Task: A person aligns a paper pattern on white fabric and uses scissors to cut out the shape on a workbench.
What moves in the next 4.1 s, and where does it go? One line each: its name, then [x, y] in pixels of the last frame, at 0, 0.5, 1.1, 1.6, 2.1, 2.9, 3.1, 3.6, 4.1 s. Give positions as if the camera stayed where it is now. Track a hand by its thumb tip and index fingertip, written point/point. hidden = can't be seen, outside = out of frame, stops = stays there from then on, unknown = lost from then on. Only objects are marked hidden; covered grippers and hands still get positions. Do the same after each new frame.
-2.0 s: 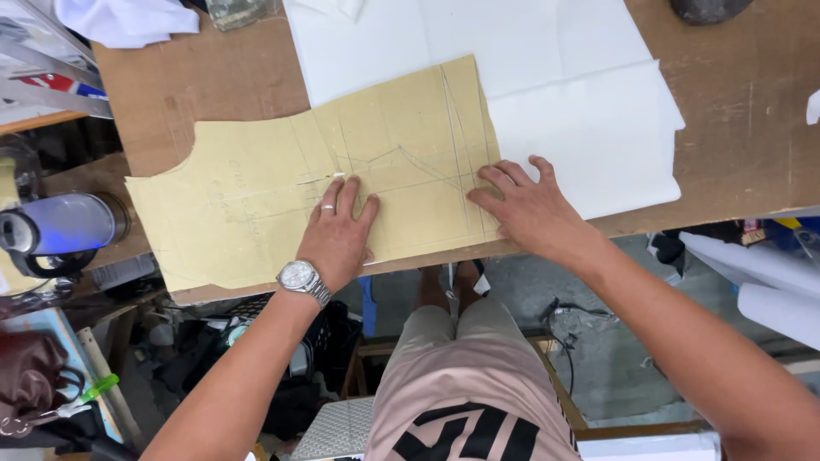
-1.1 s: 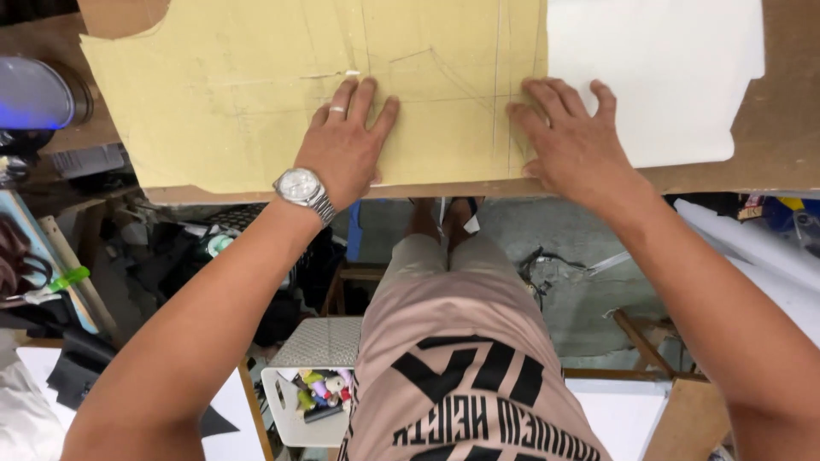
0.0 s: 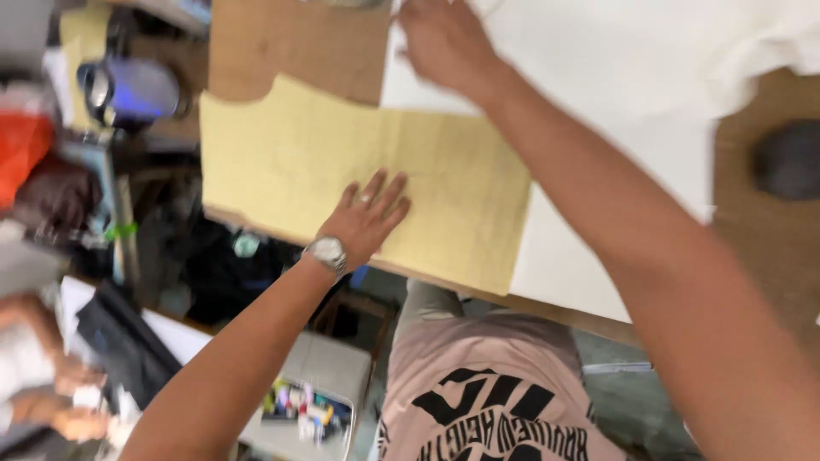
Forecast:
tan paper pattern: [365, 179] [365, 179] [353, 200] [355, 210] [348, 195] [335, 195] [343, 197] [343, 185] [358, 176]
mottled gray-green stone weight: [352, 3] [394, 125] [431, 232] stops
left hand: [371, 248]/[405, 204] [376, 245]/[408, 187] [373, 242]/[382, 237] [368, 272]/[374, 247] [433, 258]/[440, 216] [394, 246]/[391, 211] [367, 240]/[375, 232] [361, 265]/[372, 246] [423, 246]/[436, 211]

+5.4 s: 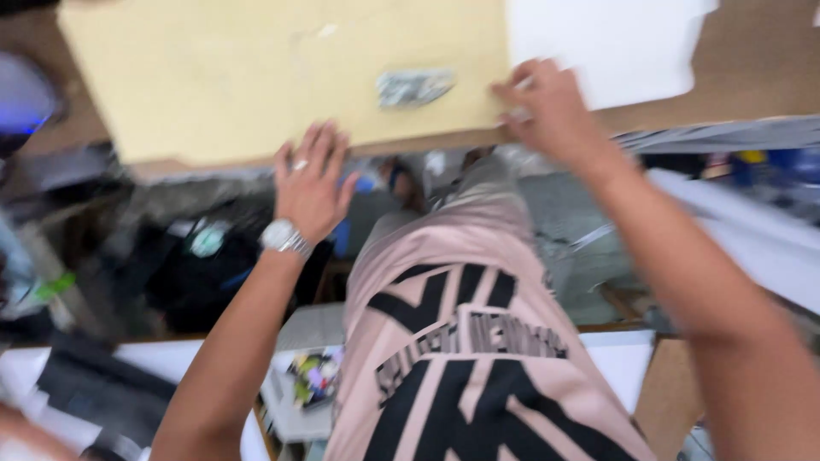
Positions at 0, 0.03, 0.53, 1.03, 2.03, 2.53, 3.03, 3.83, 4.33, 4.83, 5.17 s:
tan paper pattern: [307, 45] [308, 44] [315, 64] [315, 64] [315, 64] [315, 64] [315, 64] [315, 64] [310, 77] [314, 95] [322, 107]
yellow ruler: hidden hidden outside outside [434, 66] [417, 79] [425, 79] [423, 85] [424, 86] [425, 86] [434, 87]
left hand: [357, 173]/[345, 136] [358, 172]/[344, 138] [385, 108]/[360, 79] [448, 102]/[415, 64] [458, 94]/[430, 44] [443, 100]/[397, 48] [450, 99]/[404, 46] [439, 95]/[392, 43] [442, 98]/[389, 38] [442, 97]/[388, 37] [450, 91]/[391, 39]
right hand: [503, 118]/[493, 90] [503, 119]/[492, 93] outside [754, 10]/[746, 5] outside unknown

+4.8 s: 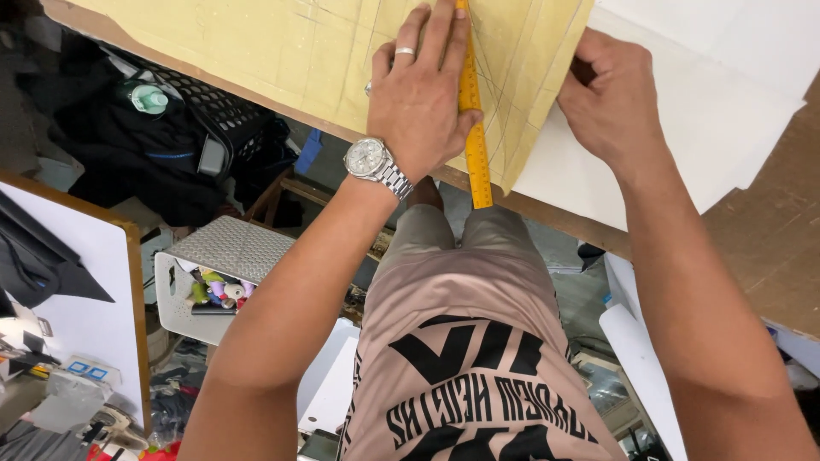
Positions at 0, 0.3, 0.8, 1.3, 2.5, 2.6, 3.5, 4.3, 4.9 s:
tan paper pattern: [333, 32] [337, 51] [340, 91] [340, 91] [340, 91] [340, 91] [340, 91] [337, 35] [334, 51]
yellow ruler: [470, 96] [480, 105] [492, 111] [495, 136] [492, 185] [490, 185] [478, 189] [460, 106] [454, 109]
green pencil: hidden hidden [596, 115] [589, 140] [560, 181] [551, 202] [556, 237] hidden hidden
left hand: [482, 116]/[461, 13] [494, 116]/[462, 19] [507, 116]/[464, 37] [509, 142]/[472, 64] [497, 199]/[500, 127] [494, 198]/[499, 128] [481, 205]/[498, 126] [473, 121]/[451, 24] [466, 126]/[452, 26]
right hand: [542, 61]/[525, 43] [553, 75]/[532, 68] [565, 108]/[548, 96] [575, 133]/[563, 123] [570, 188]/[562, 175] [563, 209]/[556, 198] [566, 250]/[562, 235] [554, 78]/[538, 71] [560, 86]/[536, 82]

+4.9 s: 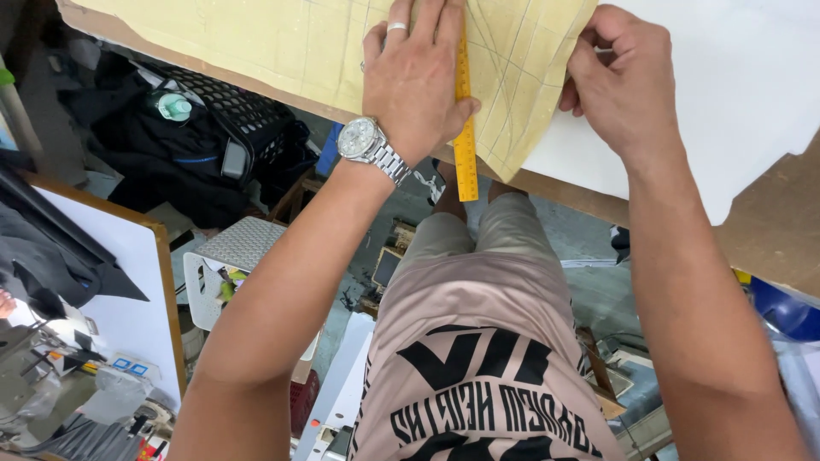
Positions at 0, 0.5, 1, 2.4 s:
tan paper pattern: [333, 32] [316, 47] [301, 42] outside
mottled gray-green stone weight: [400, 91] [400, 91] [419, 94] [380, 71]
green pencil: hidden [595, 102] [501, 112] [517, 104]
left hand: [477, 105]/outside [476, 110]/[453, 22] [426, 118]/[420, 49] [373, 97]/[391, 39]
right hand: [576, 49]/[549, 46] [558, 106]/[578, 88] [508, 145]/[519, 105] [514, 142]/[535, 96]

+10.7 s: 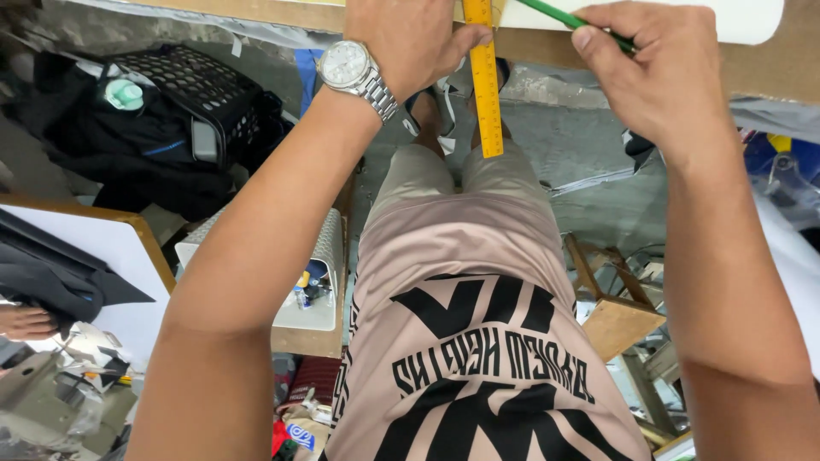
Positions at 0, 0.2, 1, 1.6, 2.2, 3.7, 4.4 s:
yellow ruler: hidden [478, 56] outside outside outside outside outside
green pencil: [570, 19] [555, 34] [541, 90] outside outside hidden hidden
right hand: [584, 27]/[572, 13] [576, 50]/[569, 34] [545, 124]/[553, 121] outside outside unknown

